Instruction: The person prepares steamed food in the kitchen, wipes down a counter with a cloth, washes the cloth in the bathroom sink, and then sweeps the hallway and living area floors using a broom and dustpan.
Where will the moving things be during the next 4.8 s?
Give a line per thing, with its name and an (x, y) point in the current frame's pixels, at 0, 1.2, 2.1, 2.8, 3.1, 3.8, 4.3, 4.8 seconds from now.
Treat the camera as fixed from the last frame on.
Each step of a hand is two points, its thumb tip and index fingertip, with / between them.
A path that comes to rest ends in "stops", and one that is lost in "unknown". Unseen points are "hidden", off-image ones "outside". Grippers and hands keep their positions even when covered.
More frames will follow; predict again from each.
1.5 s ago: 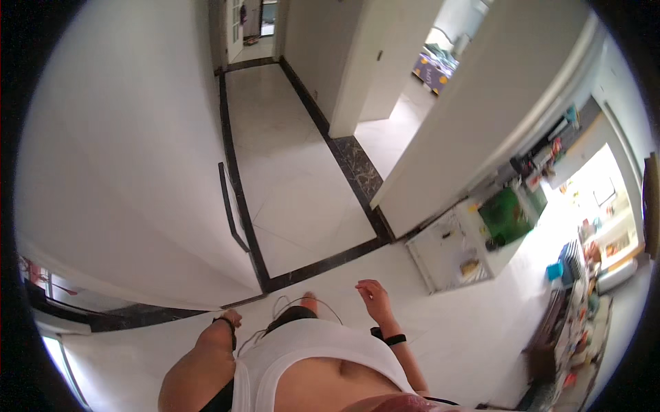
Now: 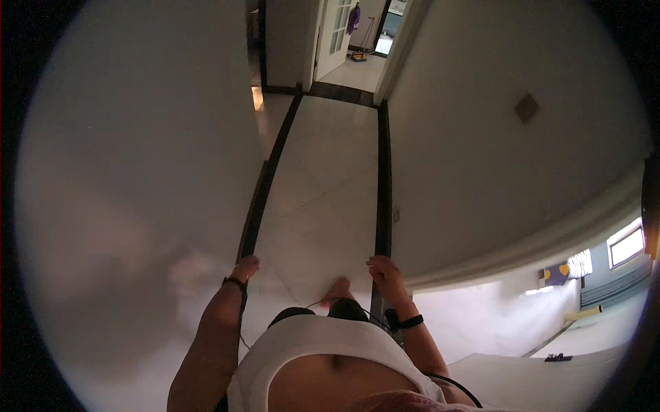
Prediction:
left hand: (247, 267)/(249, 271) (283, 88)/(282, 89) (281, 83)/(279, 83) (354, 40)/(354, 41) (358, 36)/(358, 37) (385, 32)/(385, 33) (378, 25)/(377, 26) (376, 18)/(375, 19)
right hand: (365, 270)/(363, 265) (348, 74)/(347, 73) (350, 33)/(349, 31) (365, 19)/(365, 17) (383, 28)/(384, 27) (399, 29)/(400, 28) (389, 16)/(389, 14) (390, 16)/(389, 15)

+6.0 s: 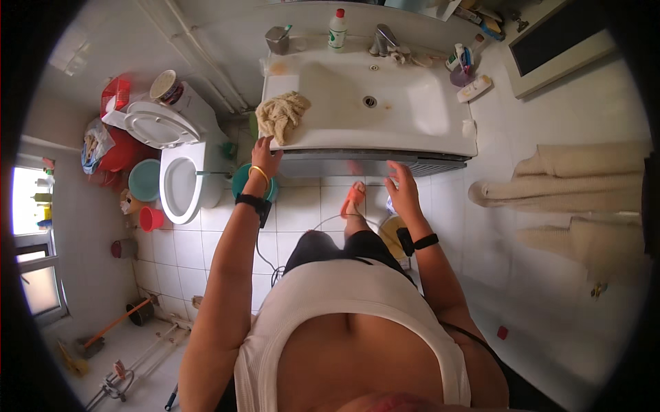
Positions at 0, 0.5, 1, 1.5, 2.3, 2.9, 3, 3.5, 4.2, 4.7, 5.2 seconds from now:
left hand: (278, 151)/(271, 138) (336, 100)/(334, 95) (373, 100)/(372, 102) (373, 75)/(377, 80) (338, 87)/(345, 90) (340, 95)/(346, 98) (343, 95)/(350, 98) (359, 89)/(365, 92) (376, 88)/(379, 90) (380, 89)/(381, 88) (380, 79)/(386, 83)
right hand: (387, 180)/(390, 164) (406, 78)/(404, 78) (402, 57)/(399, 60) (405, 46)/(403, 49) (360, 96)/(350, 99) (391, 84)/(386, 84) (399, 92)/(393, 93) (386, 88)/(377, 88) (359, 85)/(370, 78) (379, 74)/(366, 76) (379, 70)/(369, 69)

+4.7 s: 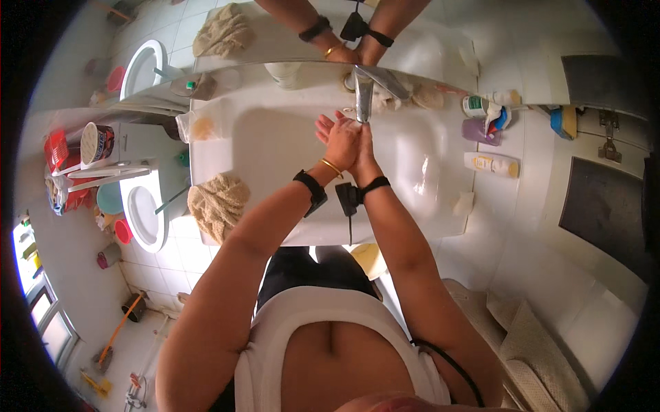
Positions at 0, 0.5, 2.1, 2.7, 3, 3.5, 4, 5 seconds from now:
beige cloth: (218, 205) (218, 205) (218, 205) (222, 196) (218, 195) (197, 202) (224, 195) (358, 215)
round metal drain stopper: (342, 148) (342, 148) (342, 148) (342, 148) (342, 148) (341, 149) (340, 149) (337, 164)
left hand: (358, 133)/(360, 128) (358, 126)/(368, 128) (371, 118)/(391, 104) (226, 215)/(213, 187) (205, 201)/(197, 188) (178, 215)/(169, 194) (194, 205)/(205, 181) (304, 195)/(318, 181)
right hand: (358, 116)/(337, 115) (358, 111)/(343, 104) (379, 146)/(371, 145) (340, 188)/(340, 185) (334, 182)/(336, 174) (340, 170)/(339, 151) (337, 169)/(339, 149) (402, 200)/(392, 183)

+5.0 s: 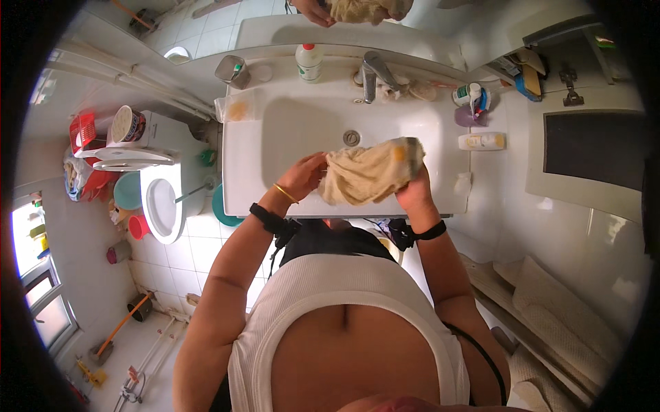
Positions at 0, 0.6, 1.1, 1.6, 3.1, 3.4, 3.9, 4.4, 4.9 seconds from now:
beige cloth: (369, 172) (354, 155) (347, 162) (312, 144) (353, 143) (353, 141) (352, 137) stops
left hand: (324, 159)/(335, 153) (301, 155)/(321, 148) (264, 142)/(285, 134) (274, 133)/(305, 119) (302, 162)/(299, 147) (307, 126)/(305, 108) (317, 135)/(321, 133) (330, 136)/(333, 134) (326, 149)/(330, 151)
right hand: (404, 157)/(395, 145) (401, 146)/(393, 135) (426, 141)/(417, 141) (338, 161)/(334, 151) (407, 172)/(411, 160) (401, 131)/(409, 120) (406, 77)/(396, 76) (396, 90)/(400, 79) (388, 101)/(397, 77)

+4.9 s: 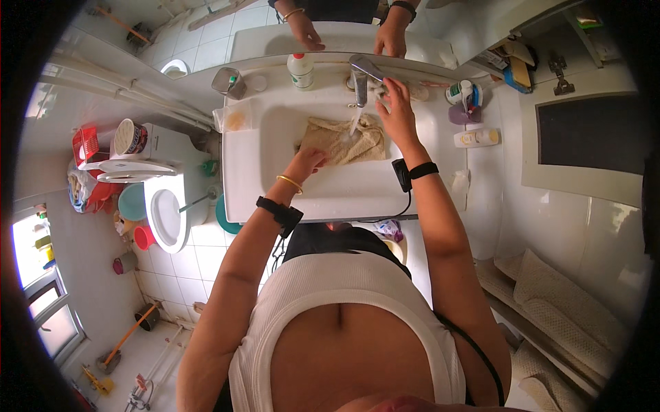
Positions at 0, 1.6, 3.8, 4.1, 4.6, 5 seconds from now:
beige cloth: (343, 141) (338, 146) (333, 142) (306, 145) (333, 140) (328, 150)
left hand: (322, 154)/(326, 156) (309, 143)/(296, 142) (307, 142)/(311, 149) (297, 136)/(314, 140) (310, 142)/(313, 147) (317, 135)/(327, 137)
right hand: (379, 103)/(385, 79) (364, 142)/(383, 131) (361, 140)/(371, 132) (302, 156)/(306, 150) (345, 147)/(355, 136) (333, 132)/(334, 136)

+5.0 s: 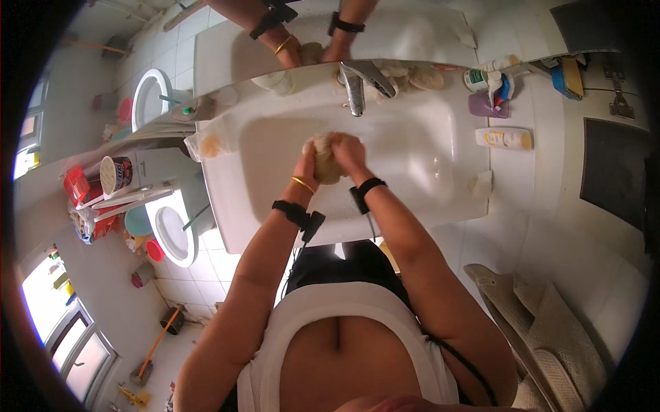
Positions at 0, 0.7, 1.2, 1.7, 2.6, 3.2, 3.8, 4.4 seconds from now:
beige cloth: (326, 160) (331, 162) (295, 165) (328, 141) (297, 202) (328, 182) (314, 193) (325, 184)
left hand: (311, 140)/(324, 140) (310, 142)/(326, 141) (284, 144)/(299, 141) (301, 150)/(307, 154) (279, 162)/(311, 151) (314, 152)/(335, 145) (303, 157)/(321, 150) (294, 169)/(308, 153)
right hand: (329, 137)/(332, 139) (327, 140)/(335, 133) (289, 181)/(296, 164) (335, 151)/(347, 135) (296, 233)/(288, 192) (309, 187)/(323, 182) (308, 165)/(315, 186) (340, 195)/(354, 141)

